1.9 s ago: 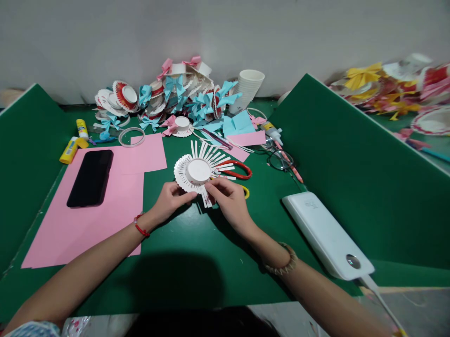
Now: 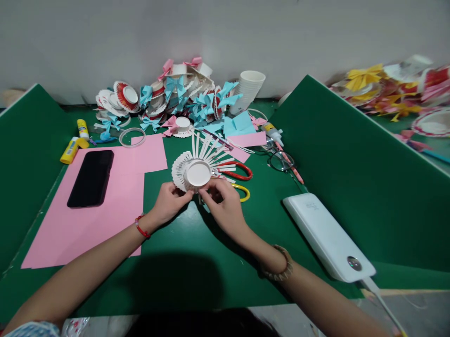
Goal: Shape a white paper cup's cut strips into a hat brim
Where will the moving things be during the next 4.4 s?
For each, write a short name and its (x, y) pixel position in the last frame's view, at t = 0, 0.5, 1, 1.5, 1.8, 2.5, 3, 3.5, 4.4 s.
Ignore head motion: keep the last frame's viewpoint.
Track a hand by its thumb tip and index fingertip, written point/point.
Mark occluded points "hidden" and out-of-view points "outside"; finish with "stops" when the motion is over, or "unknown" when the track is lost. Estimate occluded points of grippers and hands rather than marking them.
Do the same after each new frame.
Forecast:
white paper cup with cut strips: (198, 173) (198, 174) (197, 175) (188, 169) (190, 170) (187, 168) (188, 168) (192, 171) (200, 172)
right hand: (202, 190)/(203, 194) (200, 190)/(209, 189) (200, 189)/(203, 192) (198, 191)/(212, 172) (199, 190)/(214, 172) (201, 194)/(194, 195) (199, 194)/(194, 198) (201, 190)/(200, 192) (201, 190)/(206, 190)

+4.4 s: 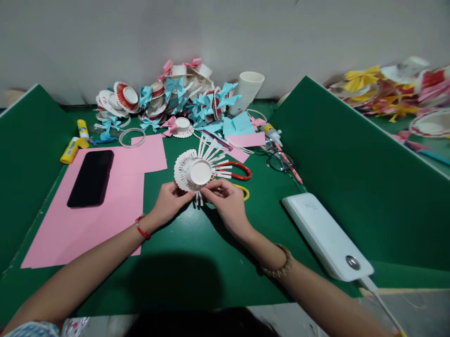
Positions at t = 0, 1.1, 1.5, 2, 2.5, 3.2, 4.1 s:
white paper cup with cut strips: (200, 172) (187, 168) (188, 166) (191, 168) (190, 168) (190, 169) (195, 173)
left hand: (197, 193)/(195, 189) (194, 188)/(188, 193) (193, 183)/(188, 191) (193, 185)/(187, 191) (191, 186)/(185, 191) (190, 186)/(186, 191) (196, 191)/(192, 191)
right hand: (201, 190)/(206, 190) (200, 195)/(194, 195) (198, 195)/(193, 195) (197, 194)/(193, 196) (197, 194)/(193, 195) (197, 193)/(193, 194) (200, 189)/(204, 191)

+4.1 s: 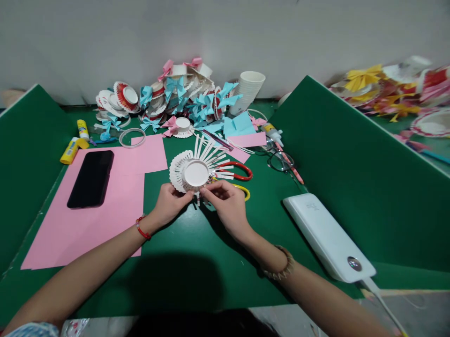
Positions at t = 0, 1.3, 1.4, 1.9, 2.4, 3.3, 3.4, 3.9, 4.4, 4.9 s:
white paper cup with cut strips: (195, 173) (193, 170) (196, 171) (191, 170) (188, 167) (185, 167) (186, 168) (194, 174) (194, 172) (197, 170)
right hand: (201, 189)/(205, 191) (200, 191)/(210, 174) (197, 192)/(203, 180) (205, 191)/(207, 183) (196, 195)/(198, 196) (196, 197)/(192, 195) (198, 195)/(194, 196) (204, 188)/(203, 191) (203, 188)/(206, 191) (204, 187)/(207, 190)

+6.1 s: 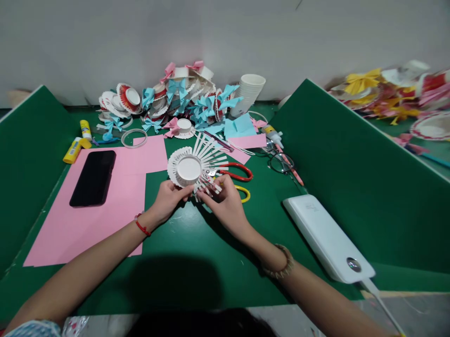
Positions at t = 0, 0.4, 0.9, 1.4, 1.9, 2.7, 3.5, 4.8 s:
right hand: (199, 193)/(215, 189) (203, 192)/(211, 186) (199, 194)/(201, 194) (201, 193)/(200, 193) (198, 197)/(194, 198) (202, 190)/(210, 190) (201, 191)/(207, 190) (199, 194)/(197, 196)

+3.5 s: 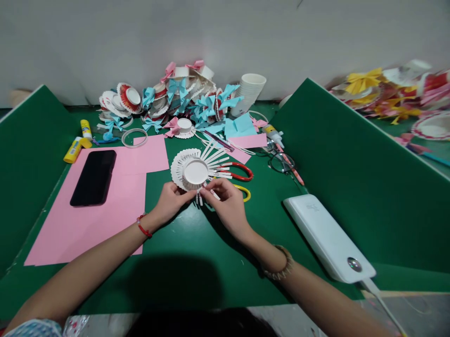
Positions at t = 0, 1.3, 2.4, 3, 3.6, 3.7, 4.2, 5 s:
white paper cup with cut strips: (195, 172) (184, 164) (198, 175) (198, 170) (196, 173) (196, 173) (198, 169) (201, 172)
left hand: (199, 192)/(193, 193) (192, 181)/(189, 191) (196, 193)/(196, 189) stops
right hand: (201, 191)/(208, 190) (199, 194)/(197, 196) (207, 189)/(205, 192) (204, 188)/(207, 192) (202, 193)/(203, 196) stops

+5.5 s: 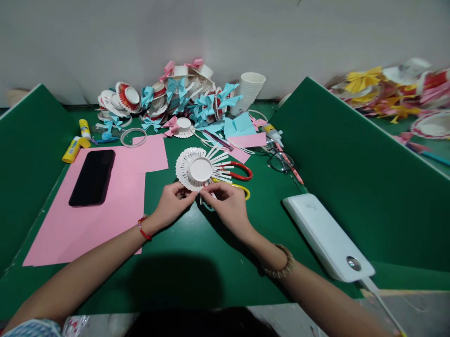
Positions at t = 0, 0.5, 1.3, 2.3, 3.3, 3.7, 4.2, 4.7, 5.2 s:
white paper cup with cut strips: (200, 169) (201, 171) (202, 169) (195, 168) (186, 165) (193, 170) (194, 172) (198, 169) (201, 169)
left hand: (199, 193)/(197, 193) (197, 194)/(195, 194) (200, 193)/(196, 190) (196, 190)/(193, 185) (191, 184)/(185, 192) (191, 189)/(189, 191) (192, 191)/(190, 194) (200, 195)/(196, 193) (199, 193)/(196, 191)

